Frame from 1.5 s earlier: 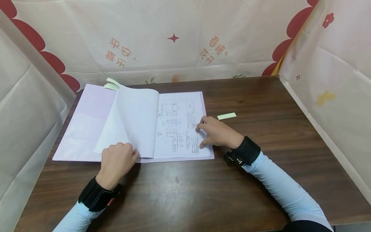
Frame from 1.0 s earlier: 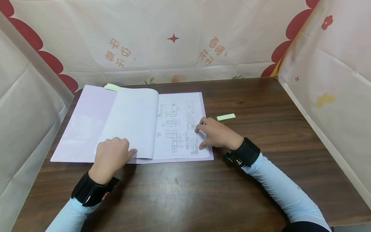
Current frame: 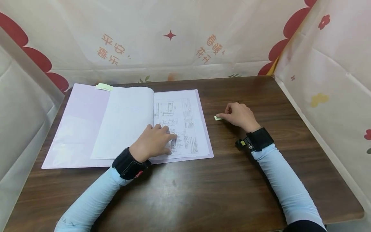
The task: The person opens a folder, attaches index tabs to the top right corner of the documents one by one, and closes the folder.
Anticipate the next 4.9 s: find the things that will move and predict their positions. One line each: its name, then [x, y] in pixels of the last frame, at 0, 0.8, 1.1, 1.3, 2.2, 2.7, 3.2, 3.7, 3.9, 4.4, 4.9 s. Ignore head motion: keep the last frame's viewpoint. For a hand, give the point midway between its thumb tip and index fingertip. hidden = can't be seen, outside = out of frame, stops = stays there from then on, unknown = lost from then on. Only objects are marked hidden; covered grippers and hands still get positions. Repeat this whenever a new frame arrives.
light green index tab: hidden hidden hidden hidden [221, 116] [224, 117] [236, 112] [238, 103] [235, 104] [230, 105] [210, 101]
left hand: [179, 146] [179, 147] [179, 147] [180, 147] [211, 127] [221, 128] [221, 128] [223, 128] [224, 121] [198, 127] [193, 135]
right hand: [229, 116] [229, 113] [230, 113] [231, 113] [232, 113] [233, 115] [243, 111] [247, 103] [243, 105] [237, 104] [215, 101]

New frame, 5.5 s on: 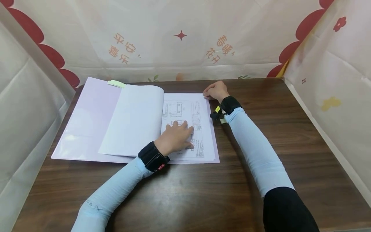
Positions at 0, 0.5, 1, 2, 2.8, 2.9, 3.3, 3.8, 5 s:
white document sheet: [187, 121] [187, 121] [187, 121] [187, 121] [187, 121] [187, 121] [187, 121] [189, 127] [139, 119]
light green index tab: [206, 96] [204, 95] [204, 95] [205, 96] [212, 94] [212, 94] [212, 94] [212, 94] [135, 78]
left hand: [199, 138] [199, 138] [199, 138] [199, 138] [199, 138] [199, 138] [199, 138] [192, 149] [142, 154]
right hand: [210, 93] [208, 94] [208, 94] [215, 93] [218, 97] [217, 108] [210, 143] [207, 140] [208, 136]

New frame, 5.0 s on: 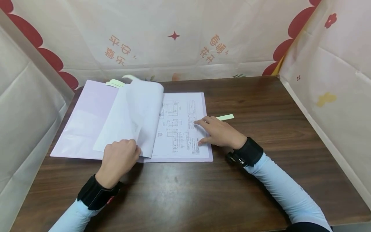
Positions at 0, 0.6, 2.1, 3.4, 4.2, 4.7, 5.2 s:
light green index tab: [130, 77] [117, 83] hidden hidden hidden hidden hidden
light green index tab: hidden hidden hidden [227, 117] [230, 116] [247, 106] [241, 105]
left hand: [137, 152] [135, 157] [182, 132] [227, 125] [226, 128] [229, 121] [196, 125]
right hand: [203, 133] [204, 134] [229, 117] [233, 113] [242, 114] [249, 108] [246, 104]

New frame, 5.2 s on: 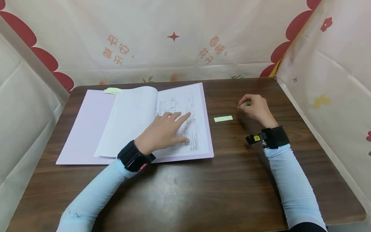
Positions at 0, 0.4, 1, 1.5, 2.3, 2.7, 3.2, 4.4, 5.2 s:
light green index tab: [240, 106] [215, 99] [200, 96] [197, 95] [197, 95] [197, 95] [197, 95] [203, 94] [203, 94]
left hand: [196, 127] [192, 137] [191, 141] [190, 141] [190, 141] [190, 141] [190, 141] [184, 141] [68, 138]
right hand: [245, 105] [221, 98] [205, 92] [201, 92] [202, 94] [206, 92] [206, 92] [200, 133] [202, 134]

